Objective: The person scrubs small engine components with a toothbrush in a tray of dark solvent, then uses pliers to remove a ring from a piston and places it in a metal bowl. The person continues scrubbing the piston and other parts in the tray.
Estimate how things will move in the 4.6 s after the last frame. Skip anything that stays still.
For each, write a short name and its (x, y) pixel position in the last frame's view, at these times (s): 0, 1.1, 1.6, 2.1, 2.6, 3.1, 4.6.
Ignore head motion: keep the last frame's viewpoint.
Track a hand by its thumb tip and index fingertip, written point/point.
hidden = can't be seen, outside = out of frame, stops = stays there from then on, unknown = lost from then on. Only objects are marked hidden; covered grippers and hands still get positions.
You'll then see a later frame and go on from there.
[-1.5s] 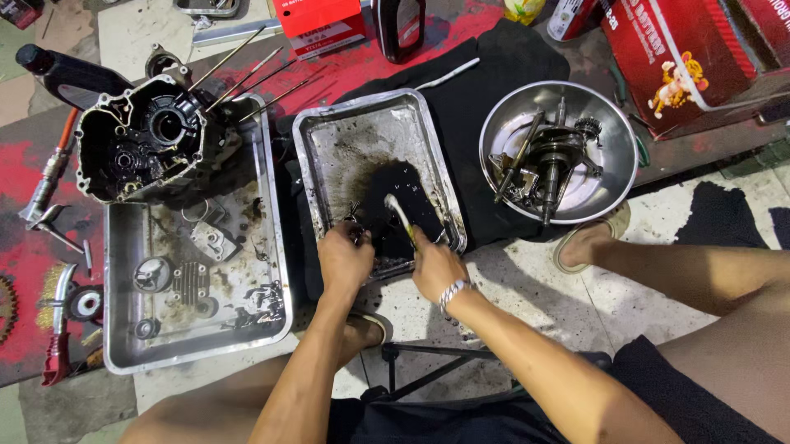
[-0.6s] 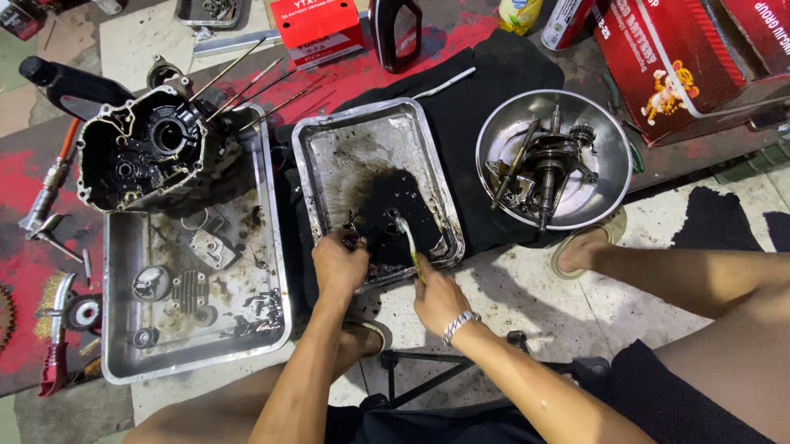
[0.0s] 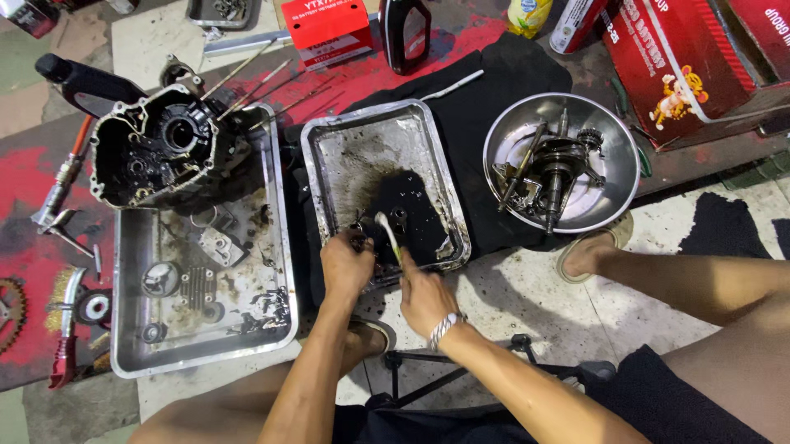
yellow-green and white toothbrush: (394, 243) (409, 244) (392, 261) (427, 236) (388, 242) (383, 276) (379, 273)
left hand: (369, 242)/(358, 233) (365, 246)/(370, 236) (363, 245)/(365, 236) (364, 253)/(366, 233) (349, 237)/(360, 232) stops
right hand: (406, 284)/(408, 252) (423, 282)/(419, 249) (417, 293)/(413, 261) (439, 271)/(437, 242) (405, 278)/(399, 247) (405, 307)/(397, 272) (400, 305)/(393, 266)

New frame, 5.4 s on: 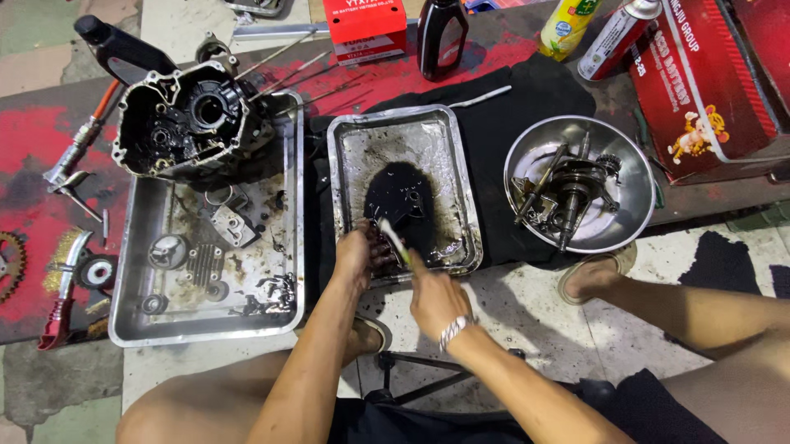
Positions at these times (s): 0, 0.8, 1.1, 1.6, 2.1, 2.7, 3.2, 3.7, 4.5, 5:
yellow-green and white toothbrush: (399, 248) (397, 249) (404, 237) (419, 235) (440, 235) (441, 233) (448, 212) (463, 234) (432, 267) (435, 268)
dark metal lever assembly with spring: (378, 237) (379, 237) (382, 236) (386, 236) (395, 227) (391, 227) (396, 225) (401, 229) stops
left hand: (366, 221)/(378, 228) (365, 219)/(385, 229) (371, 219)/(382, 227) (379, 229)/(384, 229) (383, 227)/(383, 227) (382, 231)/(387, 233) (386, 230)/(385, 232) (397, 266)/(399, 246) (394, 267)/(390, 236) (403, 267)/(393, 235)
right hand: (419, 279)/(415, 245) (416, 294)/(414, 244) (424, 273)/(421, 240) (432, 265)/(430, 233) (450, 273)/(450, 242) (449, 270)/(451, 240) (452, 251)/(455, 221) (471, 270)/(471, 239) (449, 301)/(439, 272) (449, 300)/(442, 274)

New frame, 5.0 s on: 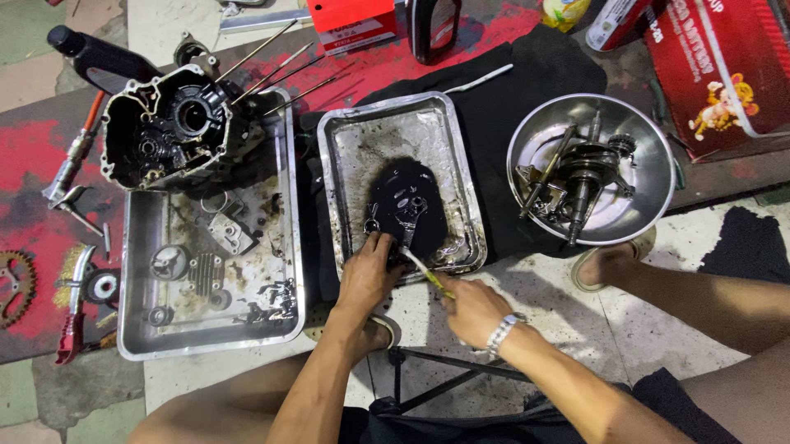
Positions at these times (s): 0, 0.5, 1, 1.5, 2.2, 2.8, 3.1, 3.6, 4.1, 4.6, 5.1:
yellow-green and white toothbrush: (427, 274) (463, 253) (470, 243) (458, 244) (436, 262) stops
dark metal lever assembly with spring: (397, 232) (394, 223) (399, 220) (392, 220) (390, 220) (401, 220) (409, 223) (421, 228) (412, 227) (395, 221) (397, 215)
left hand: (399, 269)/(387, 236) (380, 234)/(362, 222) (399, 236)/(390, 220) (387, 230)/(372, 215) (386, 232)/(374, 212) (405, 241)/(399, 217) (416, 247)/(410, 218) (436, 253)/(428, 228) (426, 250)/(418, 230) (384, 236)/(373, 222) (392, 234)/(382, 218)
right hand: (447, 303)/(439, 274) (466, 283)/(465, 255) (478, 275)/(474, 247) (468, 280)/(466, 251) (423, 215)/(411, 200) (425, 212)/(419, 199) (435, 214)/(427, 201) (445, 215)/(439, 211) (440, 211)/(432, 200) (431, 219)/(425, 203) (431, 211)/(426, 189)

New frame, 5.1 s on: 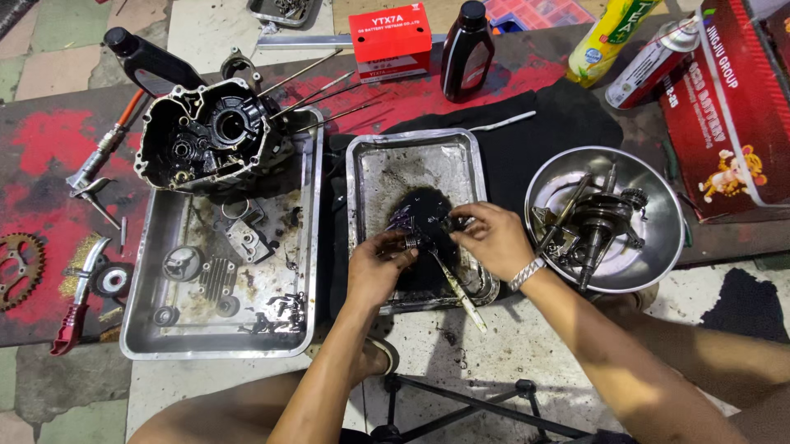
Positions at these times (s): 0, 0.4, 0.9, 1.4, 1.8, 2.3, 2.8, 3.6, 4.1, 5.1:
dark metal lever assembly with spring: (421, 237) (430, 248) (433, 255) (436, 248) (431, 247) (428, 284) (431, 291) (422, 282) (428, 282) (431, 280)
left hand: (415, 254)/(404, 238) (425, 260)/(420, 245) (443, 277)/(433, 262) (440, 283)/(436, 262) (442, 289)/(440, 262) (429, 272)/(412, 276) (429, 274)/(419, 278) (416, 264)/(403, 271) (426, 265)/(411, 279) (435, 284)/(422, 286)
right hand: (454, 237)/(451, 215) (450, 257)/(452, 235) (453, 282)/(454, 257) (444, 279)/(449, 262) (443, 282)/(449, 261) (426, 308)/(436, 276) (427, 312)/(439, 272) (434, 299)/(437, 264) (428, 301)/(440, 272) (442, 289)/(445, 269)

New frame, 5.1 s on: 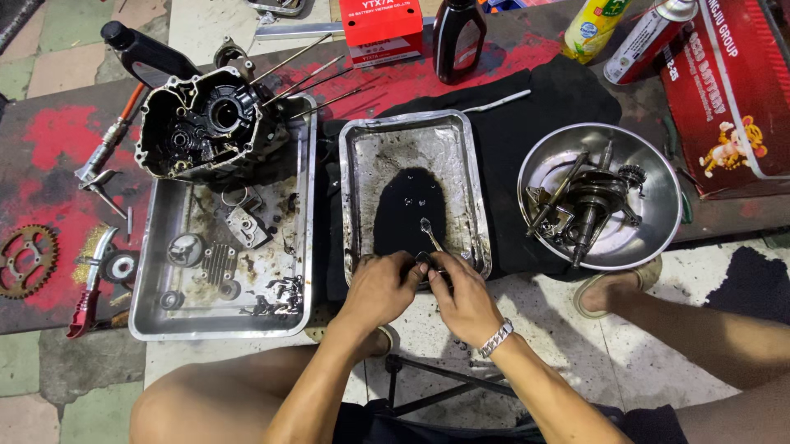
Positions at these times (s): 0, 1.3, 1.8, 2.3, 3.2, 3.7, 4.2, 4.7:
dark metal lever assembly with spring: (421, 264) (433, 232) (420, 227) (393, 223) (568, 244) (660, 290) (651, 302) (557, 323)
green-handled pliers: (684, 197) (684, 197) (684, 197) (684, 197) (684, 197) (684, 197) (684, 197) outside
squarish black rag: (749, 281) (749, 281) (749, 281) (749, 281) (749, 281) (719, 270) (681, 317) (741, 326)
left hand: (423, 267)/(413, 271) (437, 248)/(443, 251) (438, 257)/(431, 244) (411, 244)/(406, 238) (580, 282)/(564, 257) (669, 339)/(660, 315) (660, 348)/(644, 326) (569, 364)/(554, 331)
right hand: (432, 273)/(436, 253) (467, 248)/(455, 232) (447, 255)/(444, 233) (517, 221)/(464, 205) (718, 264)/(742, 247) (670, 321)/(691, 299) (680, 339)/(713, 346) (642, 245)/(656, 228)

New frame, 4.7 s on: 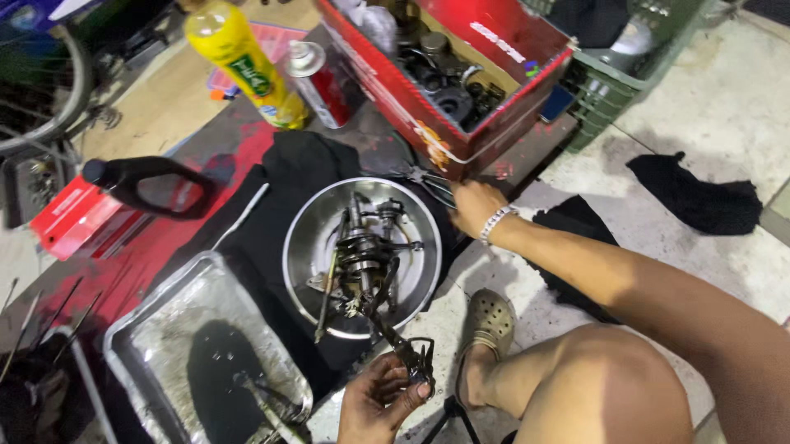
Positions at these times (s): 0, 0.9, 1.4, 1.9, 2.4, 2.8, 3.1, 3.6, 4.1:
dark metal lever assembly with spring: (404, 350) (372, 315) (279, 338) (243, 381) (259, 376) (255, 380) (256, 388) (262, 415) (266, 381)
green-handled pliers: (434, 186) (426, 234) outside outside outside outside outside outside outside
left hand: (424, 389)/(409, 356) (394, 349)/(385, 329) (327, 391)/(313, 364) (293, 424)/(263, 389) (306, 409)/(277, 384) (305, 415)/(276, 388) (305, 421)/(277, 395) (298, 437)/(279, 416) (312, 401)/(290, 386)
right hand: (450, 212)/(453, 188) (466, 214)/(504, 228) outside outside outside outside outside outside outside

